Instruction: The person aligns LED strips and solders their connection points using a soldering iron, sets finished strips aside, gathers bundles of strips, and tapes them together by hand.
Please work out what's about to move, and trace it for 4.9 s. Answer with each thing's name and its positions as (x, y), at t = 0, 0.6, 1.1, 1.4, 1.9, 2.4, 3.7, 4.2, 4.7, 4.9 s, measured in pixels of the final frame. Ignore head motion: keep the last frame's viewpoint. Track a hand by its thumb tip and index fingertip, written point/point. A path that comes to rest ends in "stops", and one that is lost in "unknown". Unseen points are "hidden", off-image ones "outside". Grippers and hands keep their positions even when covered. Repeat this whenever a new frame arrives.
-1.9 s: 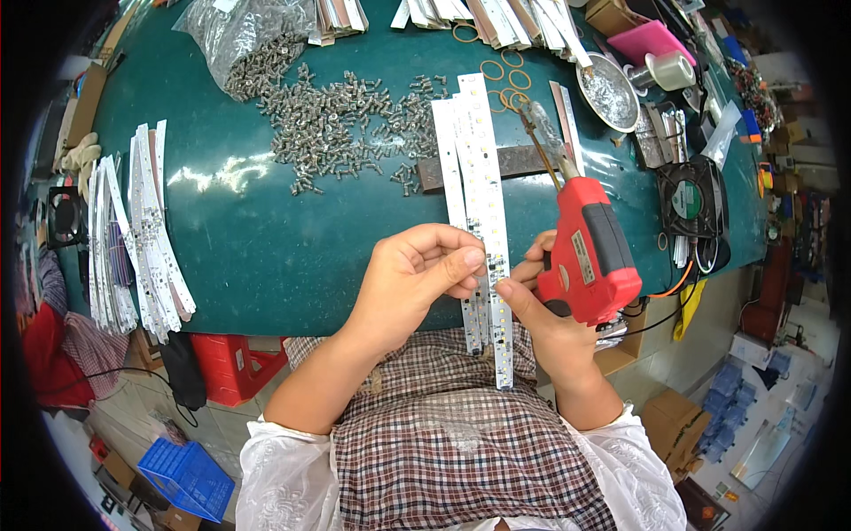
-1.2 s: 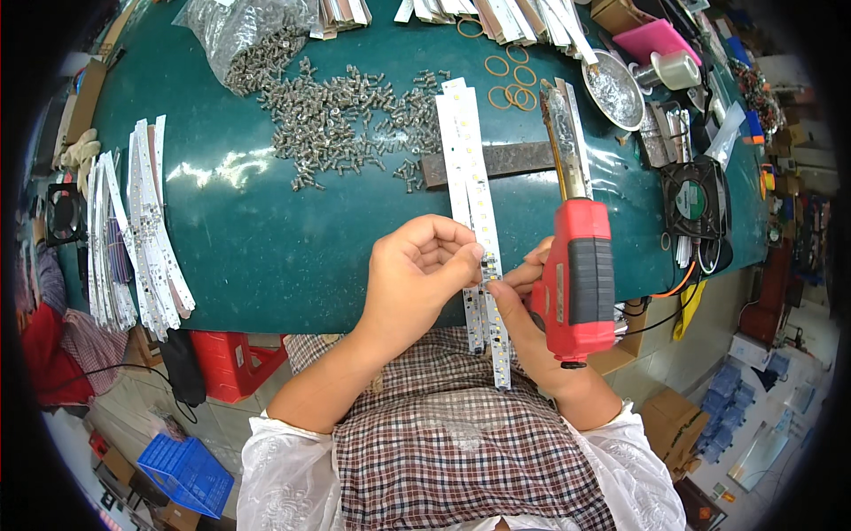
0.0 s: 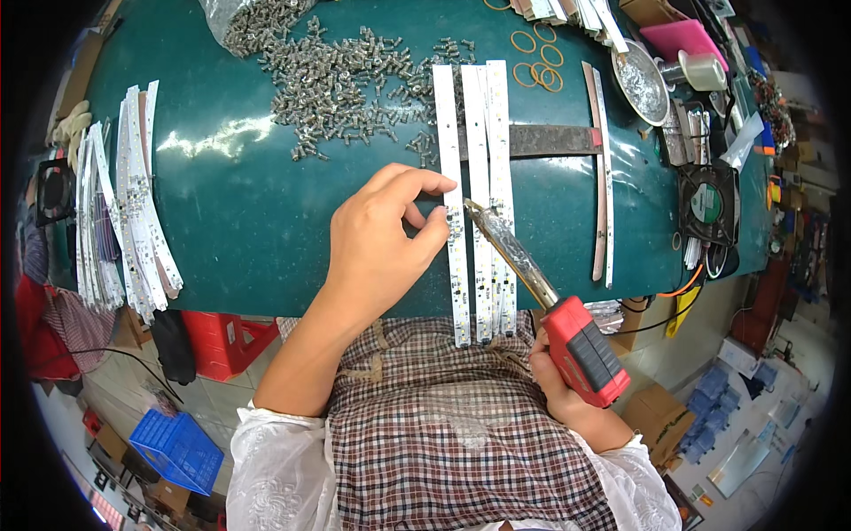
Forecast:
red soldering gun: (569, 332) (557, 320) (553, 324) (556, 326) (652, 306) (631, 168) (658, 194) (621, 230) stops
white LED strip: (453, 206) (453, 205) (453, 205) (453, 204) (456, 203) (459, 206) (476, 196) stops
white LED strip: (608, 173) (608, 173) (608, 173) (608, 173) (608, 173) (608, 173) (603, 191) (534, 227) stops
right hand: (527, 361)/(534, 336) (519, 354)/(523, 336) (520, 353)/(529, 337) (519, 352)/(530, 339) (598, 313)/(608, 302) (609, 198)/(642, 179) (594, 221)/(631, 204) (522, 280)/(567, 233) (520, 275)/(562, 236) (521, 273)/(562, 236)

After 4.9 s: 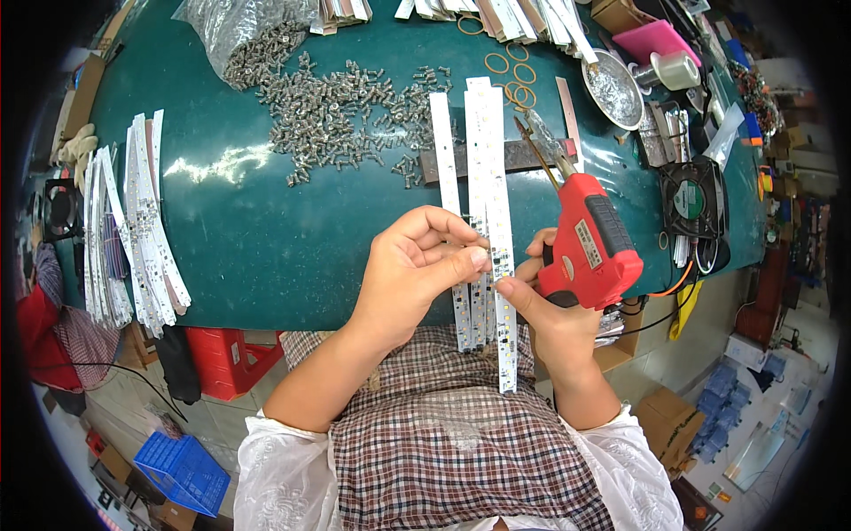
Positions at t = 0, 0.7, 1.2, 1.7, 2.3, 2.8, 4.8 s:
red soldering gun: (589, 232) (589, 236) (578, 249) (608, 270) (555, 330) (543, 321) (542, 322)
white LED strip: (499, 234) (497, 234) (481, 233) (428, 216) (431, 215) (429, 216) (424, 218)
left hand: (476, 253)/(469, 233) (475, 256)/(465, 235) (470, 248)/(470, 229) (416, 223)/(413, 207) (415, 223)/(421, 201) stops
right hand: (501, 279)/(539, 242) (494, 294)/(535, 238) (482, 291)/(529, 249) (518, 298)/(557, 263) (517, 362)/(522, 339) (507, 357)/(510, 338) (511, 352)/(515, 340)

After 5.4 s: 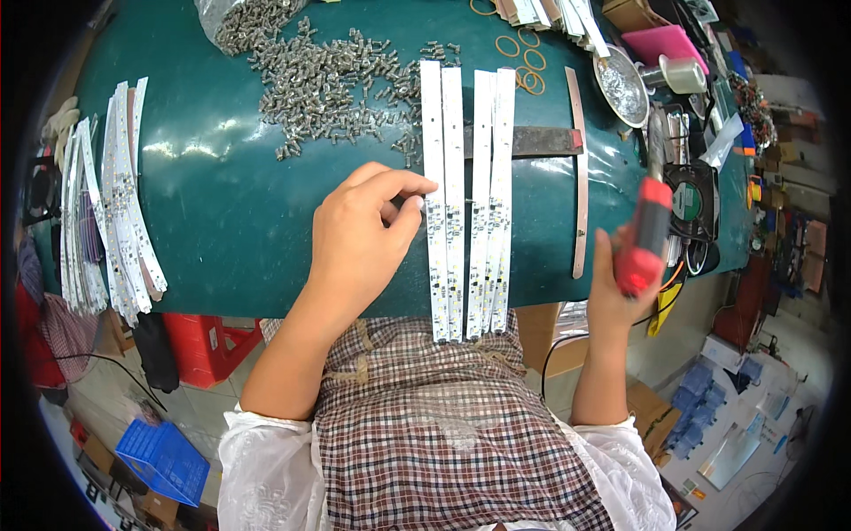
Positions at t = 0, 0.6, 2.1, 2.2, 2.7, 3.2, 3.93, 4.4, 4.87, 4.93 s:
red soldering gun: (648, 226) (633, 193) (666, 238) (670, 245) (624, 245) (610, 240) (589, 261) (620, 285) (582, 323) (572, 327)
white LED strip: (435, 199) (438, 199) (463, 198) stops
white LED strip: (581, 173) (603, 162) (608, 205) (603, 210) (519, 205) (513, 210) (493, 212) (434, 204) stops
left hand: (410, 202)/(424, 186) (433, 225)/(438, 184) (320, 152)/(311, 150) (324, 150)/(322, 143) (485, 236)/(488, 219) (487, 234)/(479, 212) (484, 228)/(480, 210) (416, 199)/(410, 177) (415, 200)/(418, 181) (415, 199)/(419, 181)
right hand: (599, 239)/(625, 230) (608, 209)/(638, 197) (593, 245)/(633, 229) (587, 256)/(629, 234) (518, 284)/(569, 237) (510, 282)/(558, 237) (493, 283)/(541, 250) (535, 296)/(568, 270) (521, 348)/(533, 319) (516, 354)/(525, 329)

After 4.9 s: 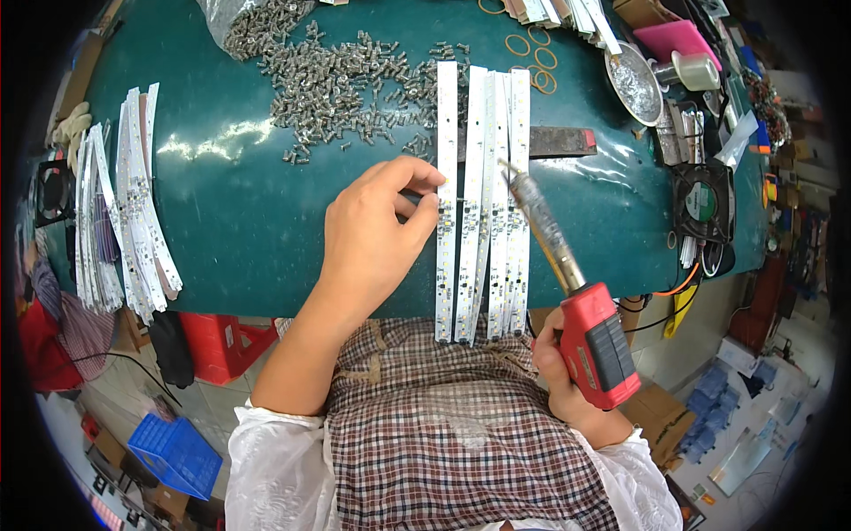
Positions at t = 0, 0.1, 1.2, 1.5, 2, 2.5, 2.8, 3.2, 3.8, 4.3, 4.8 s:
red soldering gun: (594, 325) (584, 329) (548, 324) (542, 322) (611, 317) (668, 267) (670, 267) (685, 287) (687, 290) (722, 307) (638, 167)
thick bundle of LED strips: (588, 16) (588, 16) (588, 16) (588, 16) (588, 16) (588, 16) (588, 16) outside outside hidden (638, 145)
left hand: (427, 202)/(429, 183) (426, 200)/(430, 182) (424, 202)/(432, 183) (424, 202)/(433, 181) (424, 204)/(434, 186) (415, 207)/(428, 185) (398, 81)/(403, 63) outside outside unknown
right hand: (533, 350)/(545, 321) (528, 355)/(537, 330) (513, 341)/(529, 330) (509, 341)/(526, 328) (552, 337)/(557, 323) (621, 263)/(624, 259) (625, 263)/(627, 263) (644, 282)/(647, 282) (657, 281)/(660, 276) (678, 284)/(711, 277) (590, 219)/(660, 179)

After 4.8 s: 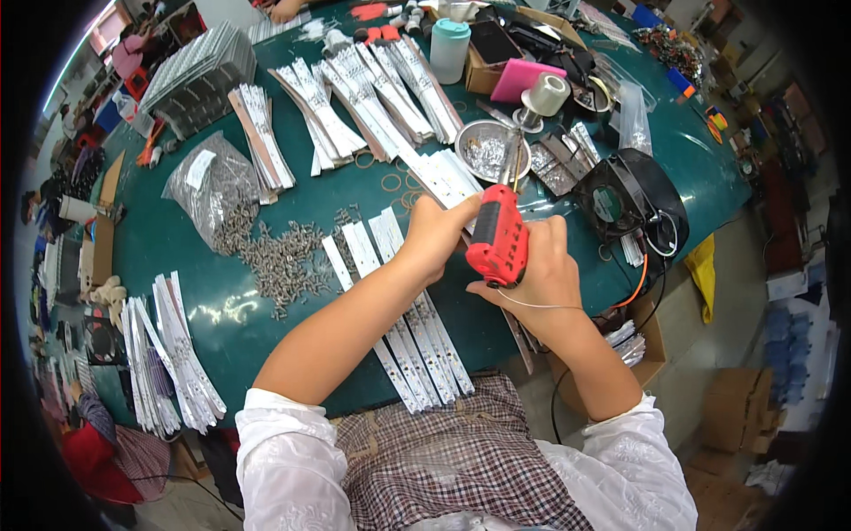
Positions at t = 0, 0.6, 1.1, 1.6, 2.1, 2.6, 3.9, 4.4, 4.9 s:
red soldering gun: (497, 228) (504, 215) (483, 227) (485, 231) (495, 225) (504, 230) (432, 303) (461, 318) (603, 281)
small bunch of white LED strips: (420, 319) (420, 319) (420, 319) (420, 319) (420, 319) (420, 319) (407, 308) (395, 315) (161, 355)
thick bundle of LED strips: (472, 219) (479, 244) (480, 258) stops
left hand: (479, 193)/(482, 198) (458, 238)/(429, 249) (446, 228)/(436, 229) (373, 149)/(365, 141) (350, 270)/(336, 283) (397, 350)/(376, 355) (437, 344)/(407, 334) (441, 344)/(407, 342) (182, 374)/(163, 370)
right hand: (481, 287)/(518, 227) (487, 264)/(517, 227) (477, 278)/(507, 231) (480, 274)/(505, 235) (482, 270)/(513, 230) (488, 275)/(522, 235) (448, 335)/(445, 302) (464, 345)/(445, 310) (555, 312)/(573, 270)

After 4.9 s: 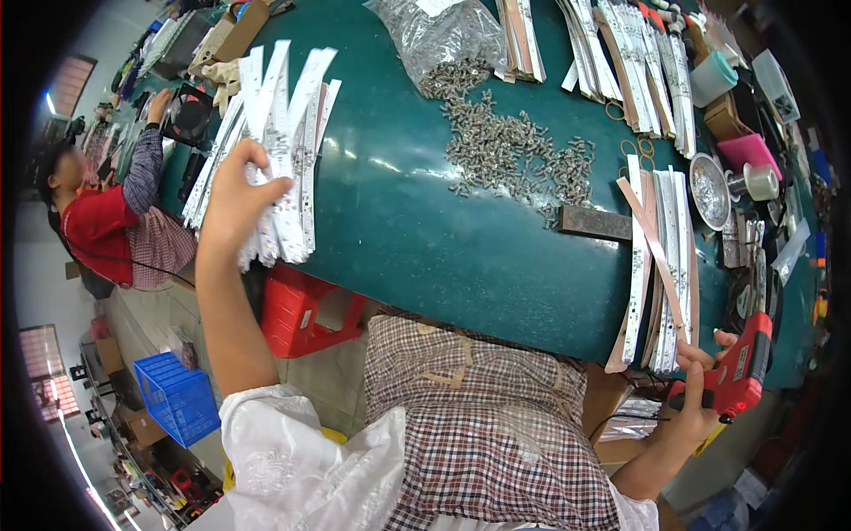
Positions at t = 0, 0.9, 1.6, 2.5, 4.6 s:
red soldering gun: (742, 361) (739, 324) (673, 259) (756, 360) (660, 300)
small bunch of white LED strips: (273, 153) (282, 171) (280, 157) (308, 158) (308, 158)
white LED strip: hidden hidden hidden (729, 334) (597, 267)
left hand: (282, 187)/(260, 171) (306, 198)/(257, 179) (284, 187)/(230, 164) (527, 213)/(529, 204) (580, 278)/(581, 279)
right hand: (700, 360)/(727, 337) (703, 342)/(730, 318) (664, 294)/(690, 272) (702, 369)/(740, 337) (592, 320)/(625, 289)

